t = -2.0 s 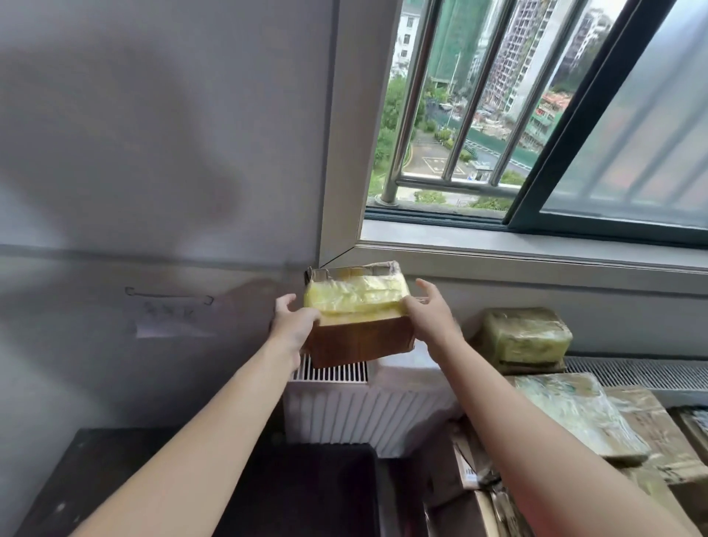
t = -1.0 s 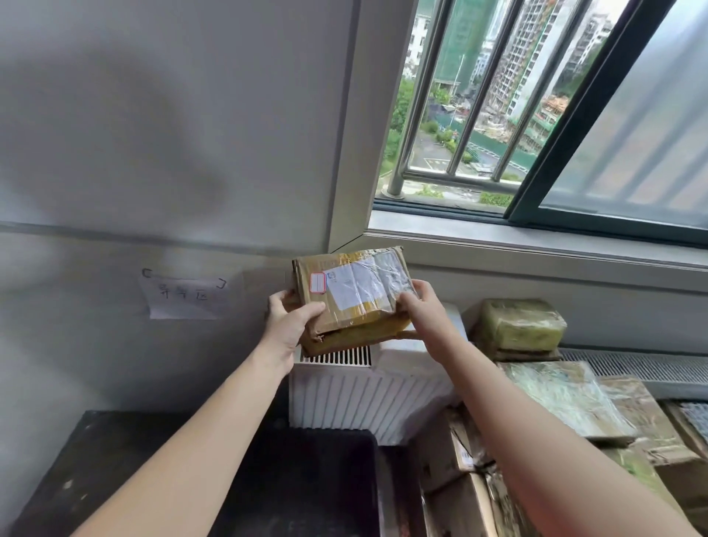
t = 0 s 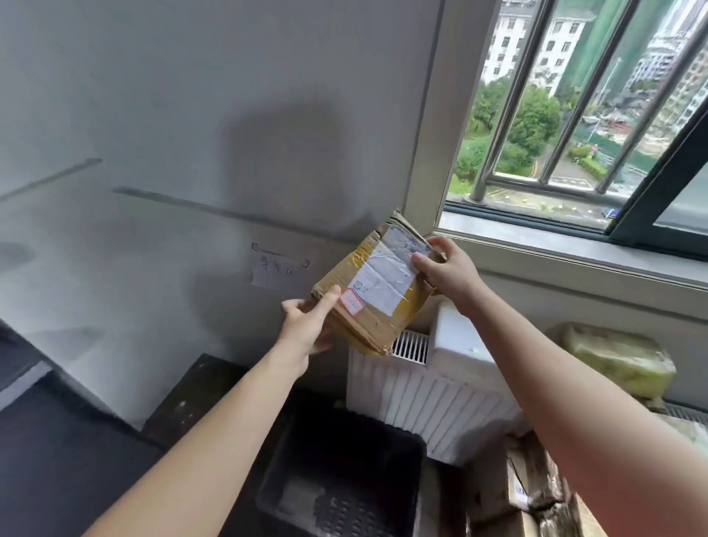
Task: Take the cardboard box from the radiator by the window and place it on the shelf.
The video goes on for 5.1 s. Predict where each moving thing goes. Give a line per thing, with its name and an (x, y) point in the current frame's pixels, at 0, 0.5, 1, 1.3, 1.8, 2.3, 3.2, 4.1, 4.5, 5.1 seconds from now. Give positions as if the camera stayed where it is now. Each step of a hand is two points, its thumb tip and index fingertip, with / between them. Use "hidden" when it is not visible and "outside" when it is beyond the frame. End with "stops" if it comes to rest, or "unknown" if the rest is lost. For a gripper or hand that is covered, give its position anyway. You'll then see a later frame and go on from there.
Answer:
brown cardboard box with yellow tape and white label: (378, 285) (275, 358) outside hidden hidden hidden hidden hidden hidden hidden
left hand: (340, 288)/(313, 299) (256, 384)/(226, 373) outside unknown
right hand: (411, 256)/(419, 246) (263, 276)/(272, 247) outside unknown

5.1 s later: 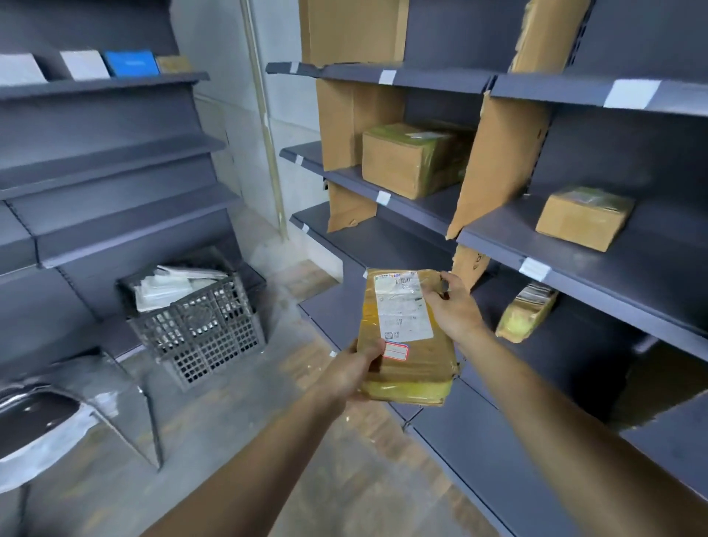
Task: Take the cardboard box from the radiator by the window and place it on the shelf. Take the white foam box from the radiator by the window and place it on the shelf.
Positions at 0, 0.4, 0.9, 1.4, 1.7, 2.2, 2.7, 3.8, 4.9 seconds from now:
brown cardboard box with yellow tape and white label: (406, 335) (356, 273) (331, 232) (354, 218) (359, 220) (359, 219) (376, 223) (360, 209) hidden
left hand: (382, 339)/(386, 342) (352, 278)/(355, 287) (336, 257)/(341, 258) (352, 242)/(355, 241) (354, 248)/(358, 245) (356, 240)/(356, 244) (367, 247)/(382, 236) (424, 291)/(445, 293) unknown
right hand: (424, 280)/(436, 271) (390, 250)/(404, 257) (357, 239)/(367, 256) (362, 243)/(381, 245) (362, 247)/(381, 253) (375, 256)/(382, 260) (392, 260)/(405, 250) (445, 307)/(458, 308) unknown

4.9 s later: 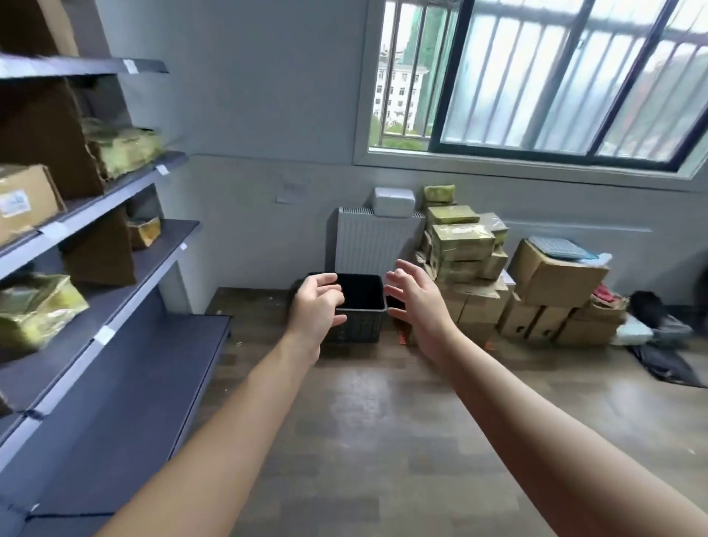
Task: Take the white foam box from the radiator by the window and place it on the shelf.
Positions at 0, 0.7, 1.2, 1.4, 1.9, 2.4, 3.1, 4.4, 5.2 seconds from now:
white foam box: (394, 202) (394, 202) (394, 202) (394, 202) (394, 202) (392, 200) (384, 193) (353, 174) (346, 161)
left hand: (336, 293)/(337, 276) (373, 194)/(376, 187) (385, 171)/(387, 166) (385, 163)/(385, 160) (385, 172)/(385, 171) (382, 188)/(372, 190) (370, 179)/(365, 187) (343, 166)/(337, 177) (347, 158)/(342, 165)
right hand: (397, 270)/(394, 260) (413, 183)/(412, 181) (414, 162)/(413, 161) (412, 158)/(411, 157) (408, 165)/(409, 171) (410, 188)/(416, 192) (400, 173)/(403, 178) (362, 154)/(363, 152) (346, 143)/(345, 134)

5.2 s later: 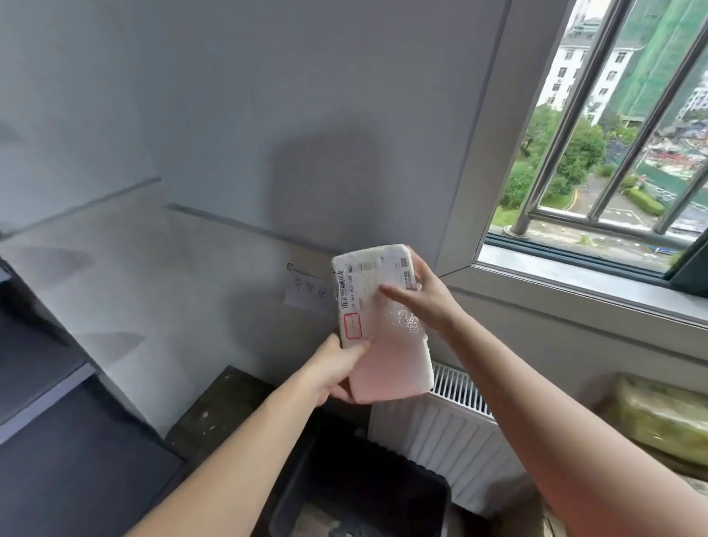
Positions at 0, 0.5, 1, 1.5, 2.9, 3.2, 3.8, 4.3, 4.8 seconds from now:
white foam box: (382, 323) (355, 322) (289, 352) (94, 468) hidden outside hidden outside outside
left hand: (372, 334)/(361, 341) (322, 301)/(340, 321) (225, 334)/(240, 346) (32, 524)/(0, 504) unknown
right hand: (379, 290)/(388, 255) (347, 301)/(343, 265) (290, 339)/(269, 304) (54, 461)/(86, 382) outside outside outside outside outside

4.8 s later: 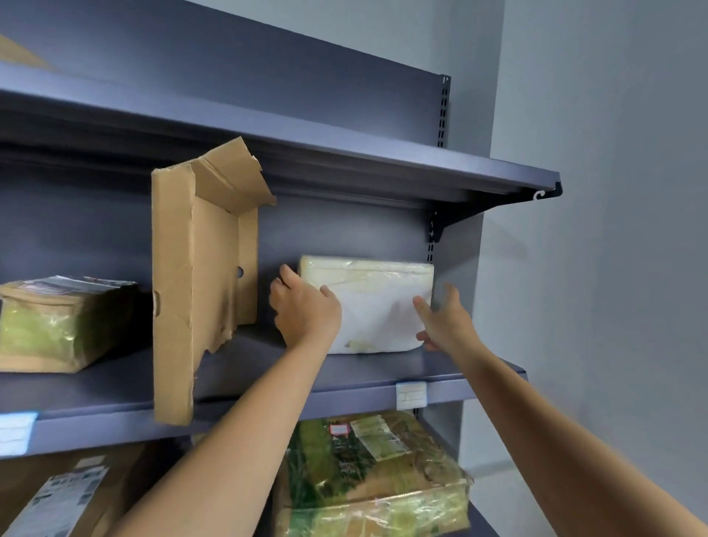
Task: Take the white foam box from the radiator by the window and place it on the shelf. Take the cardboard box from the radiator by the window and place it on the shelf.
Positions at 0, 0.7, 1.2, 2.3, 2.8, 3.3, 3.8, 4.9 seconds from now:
white foam box: (366, 304) (459, 384) stops
left hand: (321, 287)/(282, 266) outside/(666, 510) unknown
right hand: (417, 296)/(442, 282) outside unknown

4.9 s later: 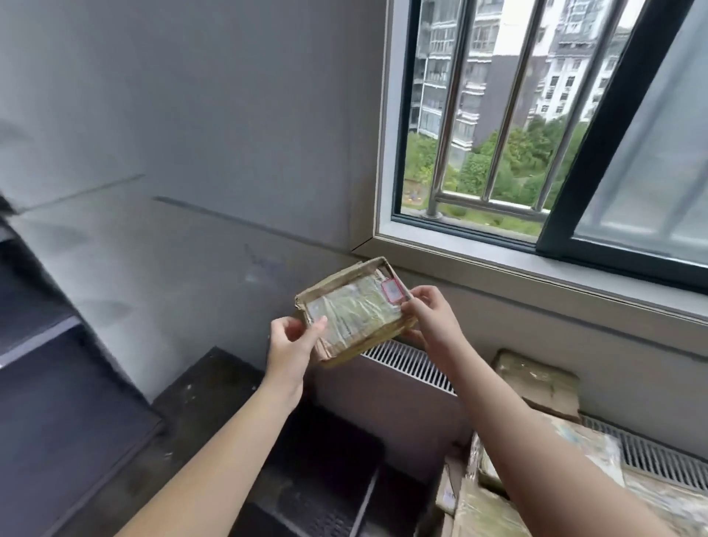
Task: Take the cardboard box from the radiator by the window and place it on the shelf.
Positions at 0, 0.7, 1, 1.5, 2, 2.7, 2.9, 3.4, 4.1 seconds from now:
small cardboard box wrapped in yellow-green tape: (355, 311) outside outside hidden hidden hidden hidden hidden hidden
left hand: (328, 319)/(306, 323) outside unknown
right hand: (403, 309)/(404, 299) outside unknown

